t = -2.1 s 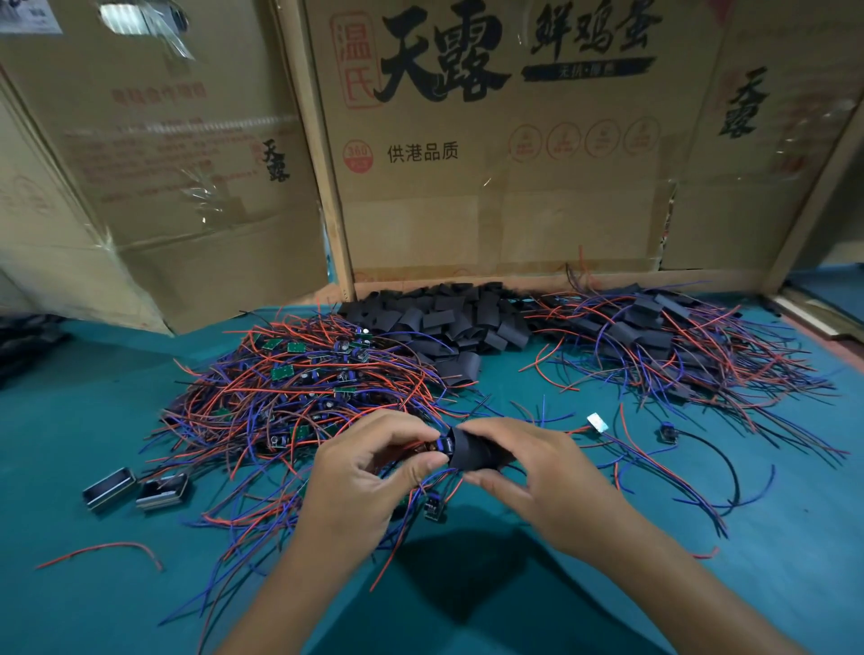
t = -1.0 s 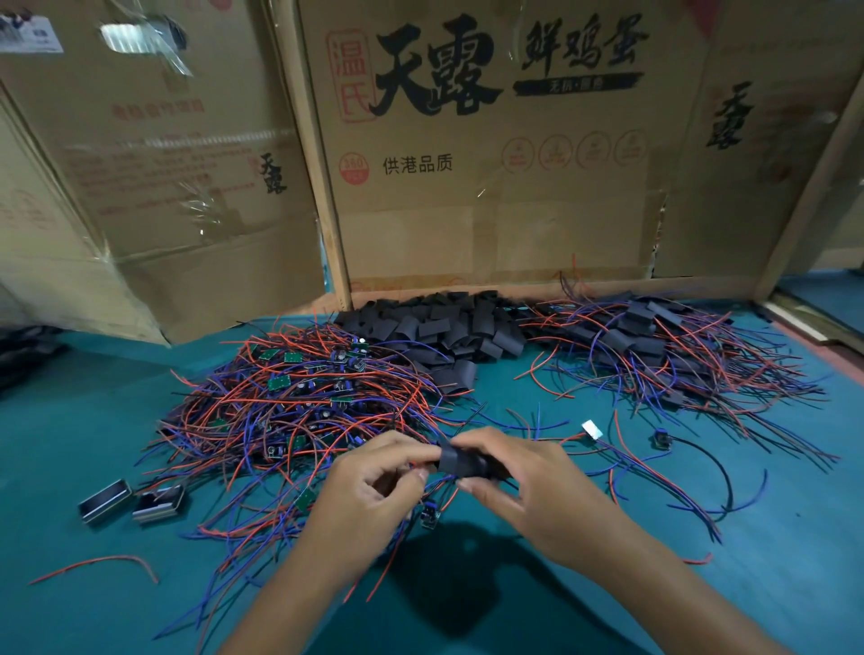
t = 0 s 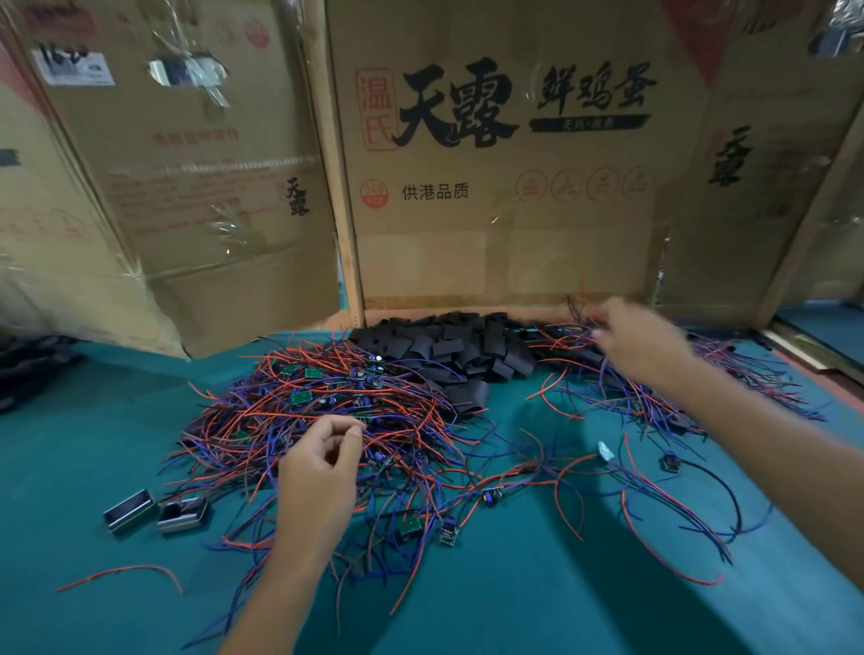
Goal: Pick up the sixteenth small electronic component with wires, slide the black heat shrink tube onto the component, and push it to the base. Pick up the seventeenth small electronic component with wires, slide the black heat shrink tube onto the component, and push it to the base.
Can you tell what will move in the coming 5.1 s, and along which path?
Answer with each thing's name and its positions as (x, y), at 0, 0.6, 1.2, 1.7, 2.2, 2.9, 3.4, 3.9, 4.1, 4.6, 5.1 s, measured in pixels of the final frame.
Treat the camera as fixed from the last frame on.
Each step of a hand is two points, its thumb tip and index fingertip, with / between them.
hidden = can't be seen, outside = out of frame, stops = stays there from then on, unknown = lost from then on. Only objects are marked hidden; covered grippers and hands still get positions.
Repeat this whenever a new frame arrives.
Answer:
black heat shrink tube: (594, 315) (671, 337) stops
black heat shrink tube: (460, 393) (463, 395) (527, 465) (526, 481) (534, 469) (553, 444) (573, 448) (547, 479) (547, 485) (553, 492) (552, 493)
small circuit board with wires: hidden hidden hidden (381, 461) (395, 394) (333, 353) (368, 394) (389, 405) (393, 406) (395, 402) (399, 401)
left hand: (358, 426)/(370, 435) (383, 446)/(388, 458) (337, 444)/(336, 439) (395, 472)/(376, 462) (431, 392)/(405, 404) (364, 333)/(361, 345) (388, 387)/(394, 390) (410, 399)/(416, 402) (420, 404)/(421, 405) (424, 397)/(426, 399) (428, 391)/(434, 395)
right hand: (596, 332)/(610, 325) (463, 404)/(487, 407) (513, 479)/(512, 452) (497, 497)/(503, 473) (501, 483)/(506, 462) (516, 460)/(525, 432) (544, 470)/(544, 442) (520, 496)/(508, 462) (522, 501)/(508, 463) (533, 510)/(508, 467) (528, 515)/(511, 463)

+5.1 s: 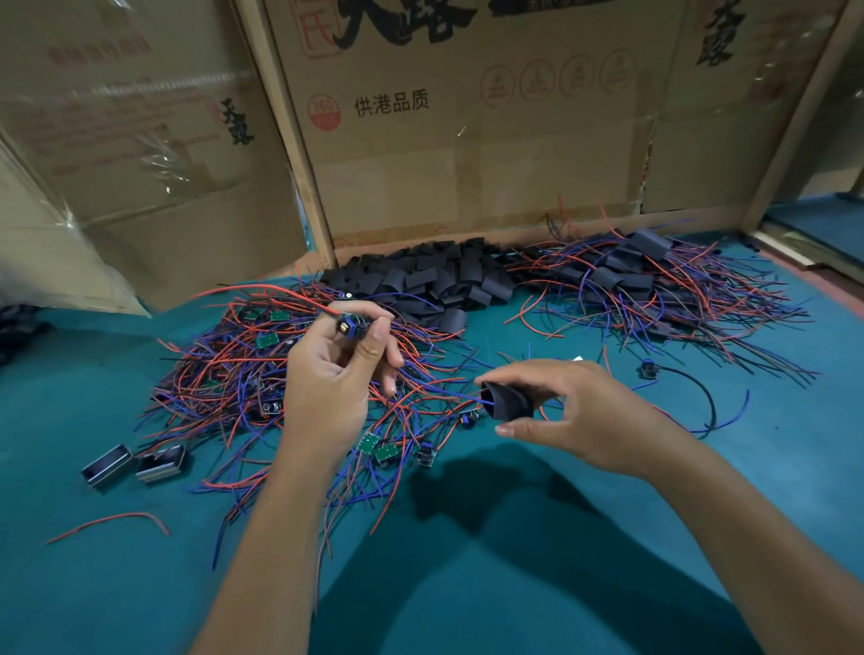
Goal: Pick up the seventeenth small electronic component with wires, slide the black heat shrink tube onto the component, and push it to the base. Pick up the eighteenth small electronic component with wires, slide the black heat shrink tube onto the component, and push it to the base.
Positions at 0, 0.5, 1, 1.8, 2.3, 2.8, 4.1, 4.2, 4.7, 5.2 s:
black heat shrink tube: (506, 401) (508, 396) (498, 386) (513, 386) (513, 378) (502, 394) (589, 243) stops
small circuit board with wires: (351, 327) (356, 327) (444, 347) (492, 376) (491, 371) (480, 387) hidden hidden hidden hidden
small circuit board with wires: hidden hidden hidden hidden hidden hidden hidden hidden (334, 382) (328, 348)
left hand: (382, 314)/(387, 317) (385, 319)/(391, 320) (439, 329)/(474, 336) (490, 360)/(524, 368) (487, 365)/(509, 358) (484, 391)/(492, 380) (384, 409)/(359, 419) (386, 408)/(360, 418) (340, 350)/(336, 382) (312, 326)/(335, 338)
right hand: (497, 429)/(479, 382) (496, 418)/(477, 381) (482, 407)/(487, 375) (495, 403)/(504, 373) (497, 393)/(501, 368) (491, 405)/(478, 369) (442, 317)/(442, 317) (459, 300)/(456, 293) (422, 288)/(422, 275) (428, 300)/(436, 273)

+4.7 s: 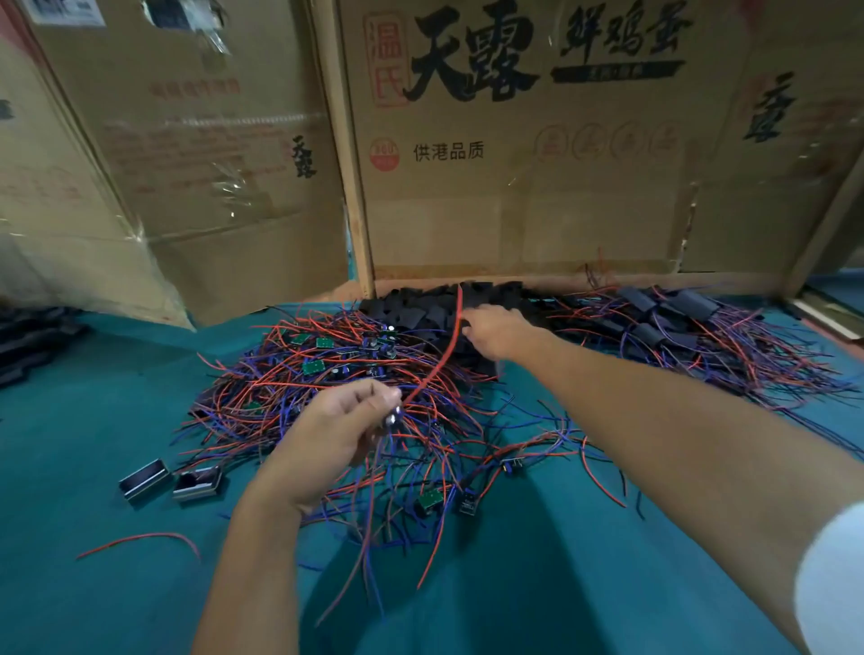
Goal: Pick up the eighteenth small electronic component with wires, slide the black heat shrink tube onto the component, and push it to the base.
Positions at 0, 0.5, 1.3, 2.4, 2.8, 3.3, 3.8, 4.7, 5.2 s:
black heat shrink tube: hidden hidden (516, 469) (532, 449) (542, 441) (544, 439) (523, 458) (548, 434) (540, 430)
small circuit board with wires: (391, 420) (390, 385) (344, 352) (381, 360) (384, 363) (393, 363) (414, 368) (531, 414) (524, 423)
left hand: (400, 388)/(392, 419) (378, 362)/(395, 375) (320, 331)/(341, 346) (356, 333)/(384, 347) (362, 333)/(383, 352) (371, 335)/(385, 355) (393, 339)/(410, 359) (539, 402)/(525, 406) (526, 426)/(519, 421)
right hand: (463, 328)/(462, 314) (467, 339)/(477, 314) (510, 500)/(511, 468) (518, 471)/(532, 439) (534, 465)/(545, 431) (538, 457)/(553, 429) (532, 484)/(528, 442) (544, 457)/(541, 417) (546, 445)/(540, 423)

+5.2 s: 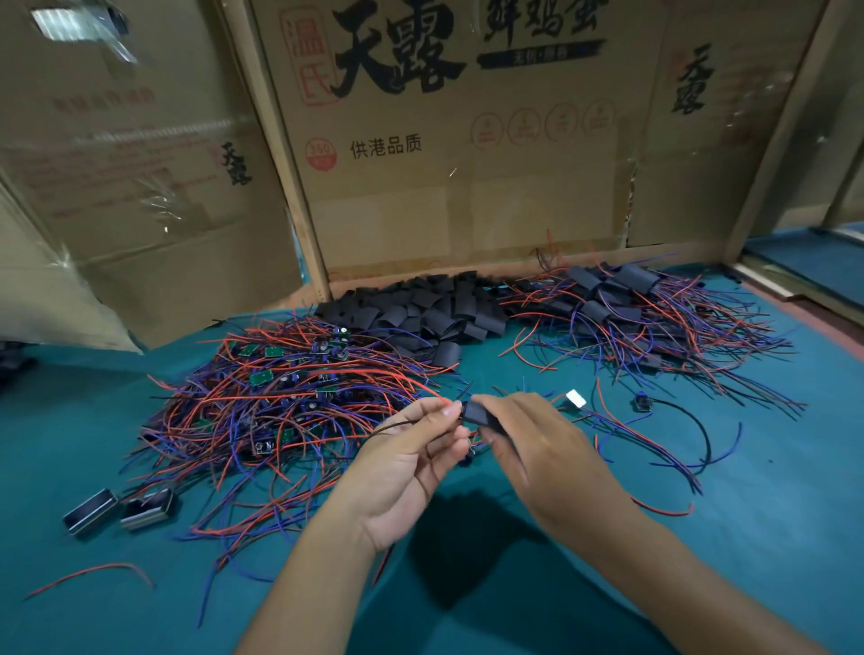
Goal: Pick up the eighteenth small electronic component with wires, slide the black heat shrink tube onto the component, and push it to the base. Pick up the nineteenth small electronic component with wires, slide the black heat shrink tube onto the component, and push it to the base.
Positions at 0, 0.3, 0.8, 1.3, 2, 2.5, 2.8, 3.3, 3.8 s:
black heat shrink tube: (482, 416) (483, 415) (481, 423) (497, 384) (580, 284) stops
black heat shrink tube: hidden hidden hidden hidden hidden (453, 364) (468, 412) (473, 415) (477, 400)
left hand: (461, 414)/(454, 410) (463, 418)/(454, 410) (467, 422)/(474, 429) (462, 407)/(463, 419) (381, 407)/(372, 421) (445, 419)/(415, 373) (479, 425)/(461, 395) (372, 394)/(364, 413) (386, 489)/(364, 488)
right hand: (486, 430)/(482, 409) (483, 426)/(476, 403) (484, 428)/(475, 402) (496, 390)/(502, 384) (462, 344)/(472, 322) (463, 354)/(460, 357) (474, 409)/(477, 418) (473, 424)/(461, 410) (483, 389)/(462, 394)

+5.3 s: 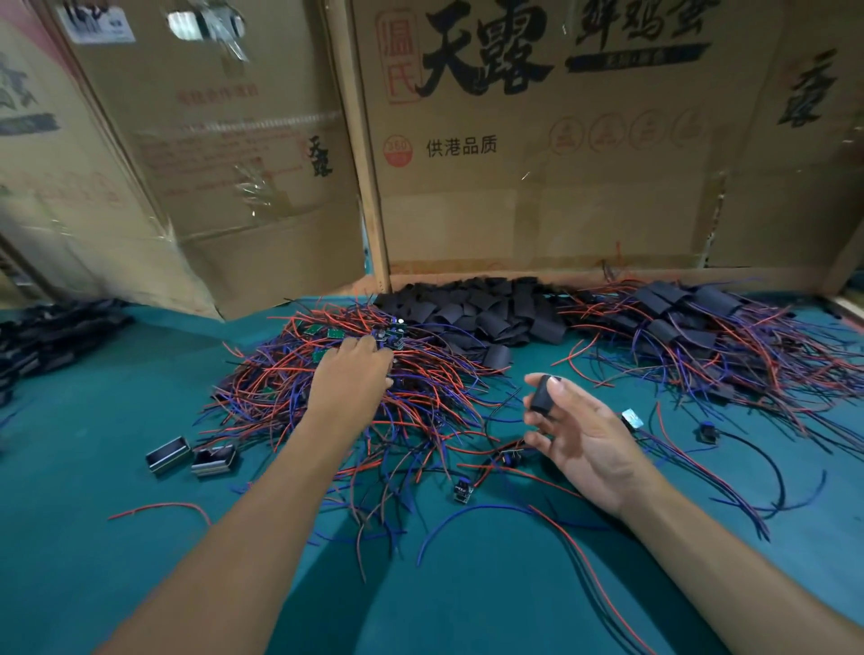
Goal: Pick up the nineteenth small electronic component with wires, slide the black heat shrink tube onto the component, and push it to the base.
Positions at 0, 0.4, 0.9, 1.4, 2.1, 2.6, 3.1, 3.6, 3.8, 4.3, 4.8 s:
black heat shrink tube: (544, 396) (549, 387) (522, 409) (512, 430) (521, 422) (513, 429) (511, 439) (519, 434) (518, 435) (512, 425) (525, 417)
small circuit board with wires: hidden (401, 329) (377, 356) (358, 346) (369, 347) (370, 348) (366, 345) (387, 350) (397, 352) (486, 398) (506, 412)
left hand: (391, 373)/(382, 363) (405, 328)/(407, 337) (364, 346)/(392, 345) (346, 334)/(374, 325) (357, 334)/(387, 329) (354, 335)/(387, 330) (353, 332)/(381, 327) (373, 336)/(404, 331) (384, 340)/(415, 339) (482, 388)/(490, 385) (507, 410)/(498, 408)
right hand: (547, 385)/(524, 382) (560, 378)/(537, 368) (508, 423)/(507, 408) (487, 444)/(509, 432) (497, 433)/(517, 423) (502, 445)/(504, 408) (488, 452)/(510, 448) (493, 441)/(517, 443) (494, 444)/(510, 434) (497, 440)/(510, 409) (511, 431)/(518, 396)

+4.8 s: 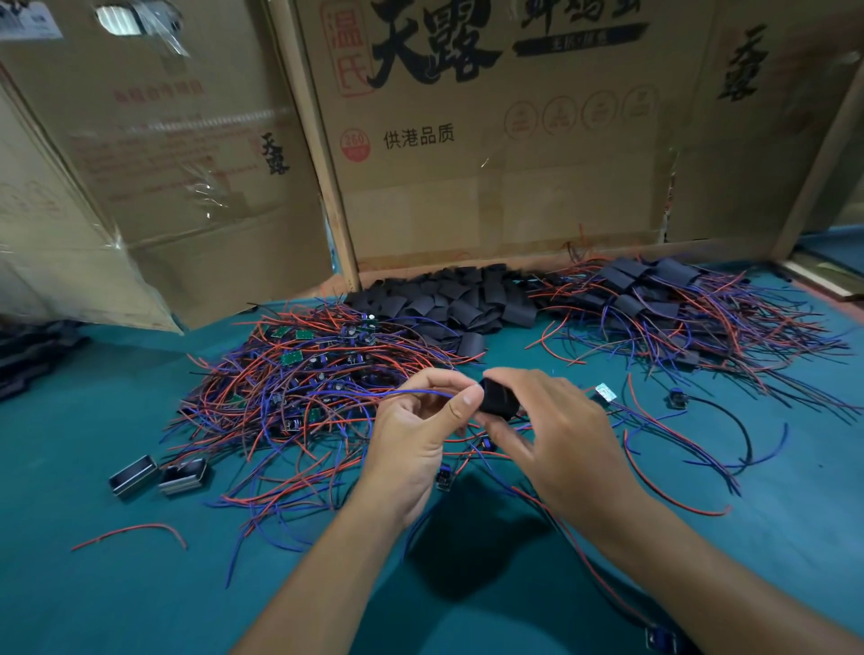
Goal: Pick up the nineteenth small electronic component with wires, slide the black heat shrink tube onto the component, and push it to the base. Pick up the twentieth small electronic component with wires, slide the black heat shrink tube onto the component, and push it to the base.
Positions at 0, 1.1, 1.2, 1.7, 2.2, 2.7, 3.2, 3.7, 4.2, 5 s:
black heat shrink tube: (498, 398) (569, 278) (599, 252) hidden hidden hidden hidden hidden hidden hidden
black heat shrink tube: hidden hidden hidden hidden hidden (479, 405) (482, 398) (511, 414) (508, 410) (498, 410)
small circuit board with wires: hidden hidden hidden hidden hidden (363, 318) (363, 318) (363, 318) (368, 321) (389, 296)
left hand: (479, 391)/(471, 391) (454, 404)/(450, 413) (443, 397)/(436, 409) (435, 395)/(424, 410) (435, 394)/(424, 412) (487, 420)/(471, 388) (489, 428)/(472, 400) (494, 439)/(474, 424) (364, 328)/(372, 319) (394, 299)/(405, 294)
right hand: (485, 413)/(490, 378) (564, 282)/(564, 271) (595, 253)/(601, 248) (463, 314)/(478, 310) (446, 306)/(444, 303) (494, 406)/(502, 428) (471, 413)/(463, 402) (500, 402)/(488, 425) (500, 369)/(486, 425) (493, 400)/(485, 406)

